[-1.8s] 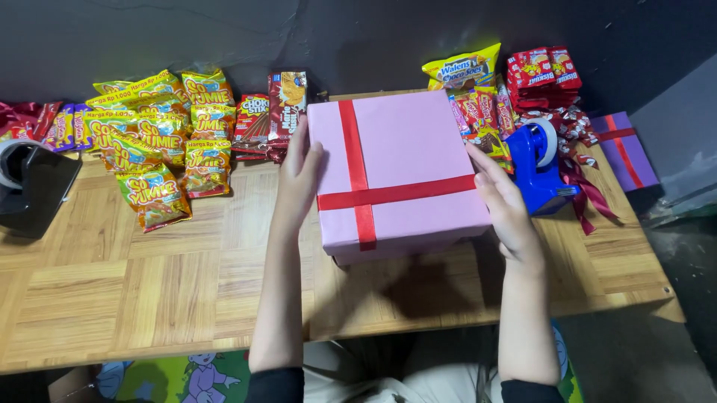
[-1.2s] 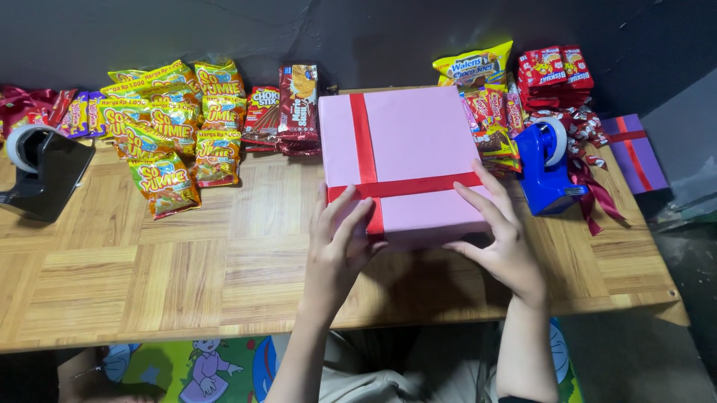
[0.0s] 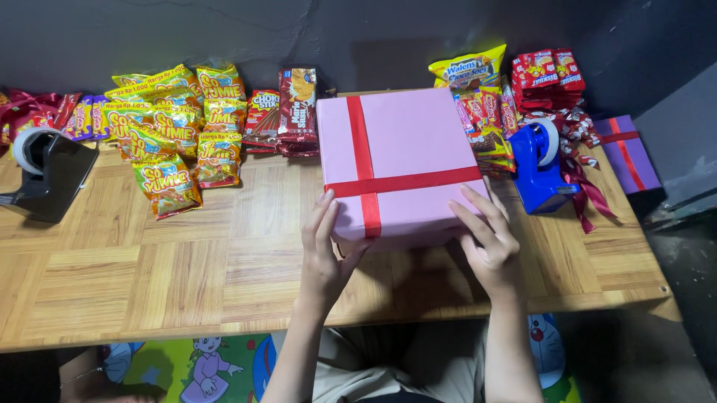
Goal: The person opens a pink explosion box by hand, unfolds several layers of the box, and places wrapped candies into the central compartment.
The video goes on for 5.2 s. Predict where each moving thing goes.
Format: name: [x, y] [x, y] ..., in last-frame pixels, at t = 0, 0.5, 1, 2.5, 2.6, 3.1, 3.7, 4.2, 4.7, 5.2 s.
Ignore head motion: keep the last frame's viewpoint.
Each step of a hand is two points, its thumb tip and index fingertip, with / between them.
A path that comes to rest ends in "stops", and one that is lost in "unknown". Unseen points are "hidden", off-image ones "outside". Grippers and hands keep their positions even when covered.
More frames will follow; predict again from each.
large pink lid with red ribbon: [401, 163] [405, 155] [414, 129] [656, 124] [668, 138] [687, 263] [620, 274] [619, 267] [633, 258] [633, 258]
pink layered explosion box: [401, 240] [402, 233] [402, 218] [412, 183] [411, 183] [409, 185] [410, 185] [410, 187] [415, 188] [407, 200]
left hand: [373, 236]/[334, 201] [369, 236]/[313, 195] [369, 236]/[330, 196] [353, 232]/[336, 199] [353, 232]/[336, 199] [352, 232]/[333, 201] [355, 233]/[337, 204] [355, 237]/[340, 207] [363, 252]/[342, 208] [287, 232]/[289, 212]
right hand: [464, 220]/[447, 205] [478, 204]/[456, 188] [485, 181]/[489, 163] [636, 223]/[642, 214] [656, 240]/[657, 229] [701, 362]/[668, 337] [642, 347]/[633, 344] [643, 339]/[646, 349] [585, 263]/[594, 252] [534, 219]/[550, 203]

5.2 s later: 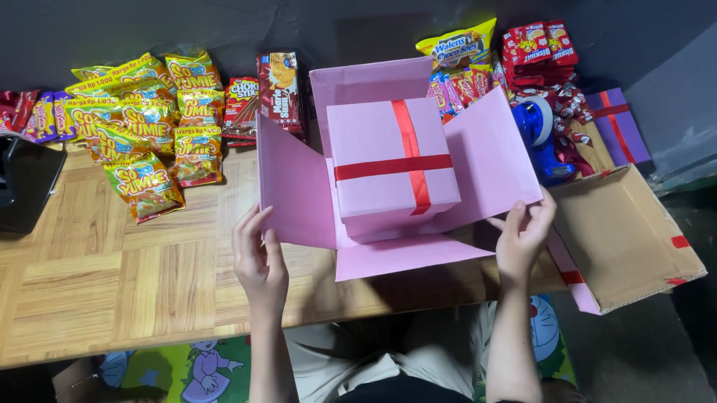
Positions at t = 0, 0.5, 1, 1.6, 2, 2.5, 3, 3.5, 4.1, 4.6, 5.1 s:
pink layered explosion box: [392, 190] [393, 199] [392, 197] [399, 180] [401, 184] [394, 188] [395, 200] [385, 198] [385, 198] [388, 201] [386, 208]
left hand: [266, 231]/[267, 210] [231, 247]/[229, 228] [283, 233]/[286, 211] [314, 107]/[336, 80] [340, 87]/[362, 76] [324, 77]/[331, 68] [329, 115]/[341, 115] [302, 122]/[309, 108] [325, 212]/[324, 185] [328, 216]/[329, 183] [323, 217]/[320, 180]
right hand: [522, 202]/[538, 186] [537, 220]/[561, 207] [514, 212]/[507, 204] [459, 94]/[445, 85] [428, 69]/[414, 73] [420, 60]/[409, 58] [395, 91]/[395, 95] [444, 76]/[436, 63] [441, 230]/[453, 178] [433, 225]/[437, 192] [440, 224]/[454, 186]

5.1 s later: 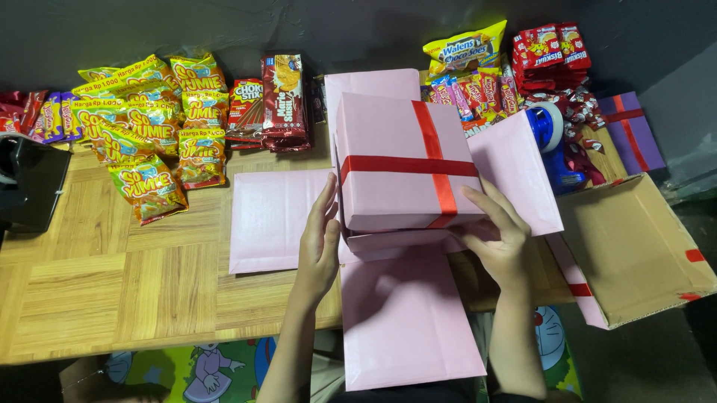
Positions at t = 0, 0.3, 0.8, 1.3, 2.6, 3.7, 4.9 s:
medium pink lid with red ribbon: [409, 160] [437, 130] [704, 117] [689, 237] [623, 250] stops
pink layered explosion box: [397, 210] [395, 209] [392, 203] [397, 201] [389, 206] [389, 214] [381, 212]
left hand: [334, 218]/[331, 180] [336, 222]/[332, 183] [361, 226]/[348, 184] [362, 223]/[349, 182] [281, 232]/[277, 213] [325, 260]/[358, 252] [330, 259]/[352, 264]
right hand: [452, 227]/[467, 189] [470, 209]/[501, 174] [677, 229]/[708, 213] outside [527, 233]/[510, 212] [443, 170]/[431, 155] [409, 117]/[400, 110]

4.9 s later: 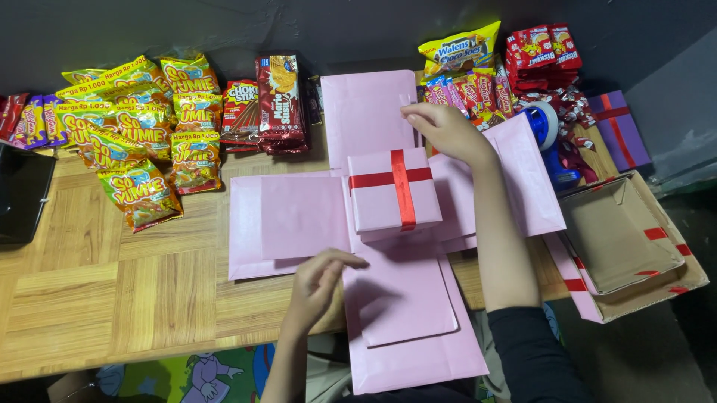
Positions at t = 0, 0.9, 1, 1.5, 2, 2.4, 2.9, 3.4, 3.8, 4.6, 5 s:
small pink lid with red ribbon: [393, 189] [393, 189] [391, 194] [395, 183] [410, 160] [432, 154] [526, 118] [640, 224] [607, 234] [616, 239] [616, 239]
left hand: [341, 261]/[362, 265] [355, 213]/[343, 182] [355, 213]/[342, 182] [349, 202]/[342, 170] [359, 191]/[352, 150] [366, 185]/[367, 147] [370, 191]/[367, 165] [367, 197]/[361, 164] [358, 198]/[353, 167] [345, 222]/[321, 196] [338, 218]/[318, 196]
right hand: [411, 118]/[401, 111] [415, 247]/[434, 153] [417, 247]/[436, 154] [422, 238]/[436, 147] [431, 214]/[446, 161] [459, 188]/[473, 156] [578, 150]/[594, 132] [693, 243]/[694, 233] [643, 255]/[644, 250] [425, 228]/[400, 214] [458, 224]/[442, 206]

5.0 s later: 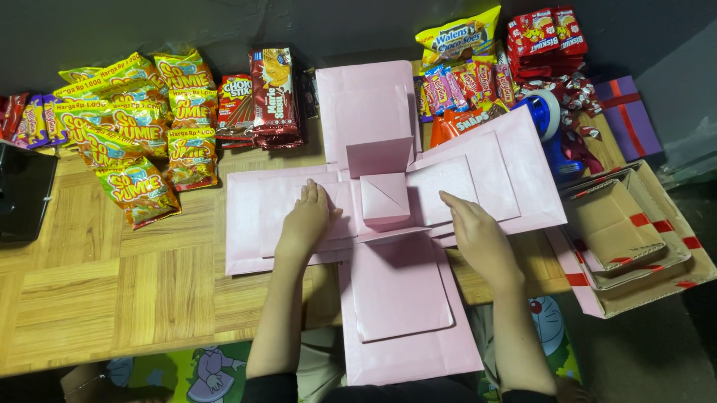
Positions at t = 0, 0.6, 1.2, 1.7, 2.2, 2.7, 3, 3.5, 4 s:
left hand: [338, 209]/[319, 188] [398, 177]/[406, 163] [397, 168]/[393, 160] [395, 168]/[393, 160] [394, 169]/[392, 160] [393, 171]/[391, 162] [371, 159]/[382, 158] [361, 153]/[374, 157] [360, 153]/[374, 157]
right hand: [456, 213]/[440, 195] [403, 261]/[395, 262] [424, 204]/[417, 193] [441, 206]/[435, 183] [434, 214]/[434, 191] [434, 246]/[434, 226] [384, 234]/[387, 190] [362, 232]/[367, 194] [366, 229]/[367, 197]

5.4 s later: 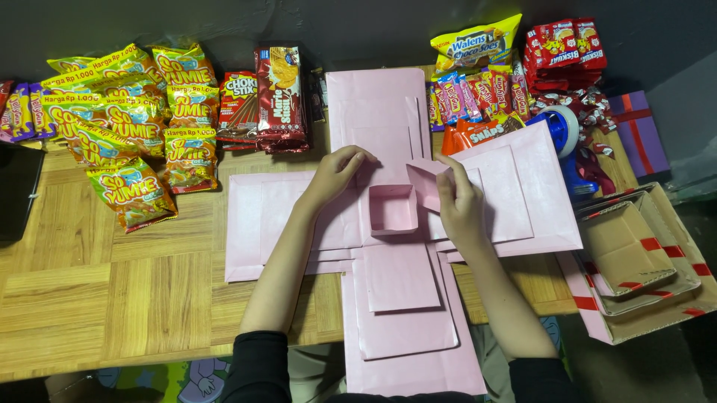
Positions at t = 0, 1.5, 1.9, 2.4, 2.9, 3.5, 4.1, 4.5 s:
tiny plain pink lid: [429, 184] [455, 175] [653, 206] [616, 246] [615, 246] [620, 251] stops
left hand: [365, 152]/[379, 158] [359, 162]/[361, 163] [361, 164]/[362, 166] [360, 164]/[363, 166] [358, 165]/[361, 168] [358, 162]/[366, 155] [370, 169]/[365, 140] [371, 172]/[365, 141]
right hand: [442, 175]/[437, 157] [455, 208]/[465, 142] [612, 229]/[707, 194] [597, 254]/[624, 248] [599, 253]/[629, 235] [574, 175]/[579, 153] [449, 196]/[447, 174] [447, 199]/[446, 177]

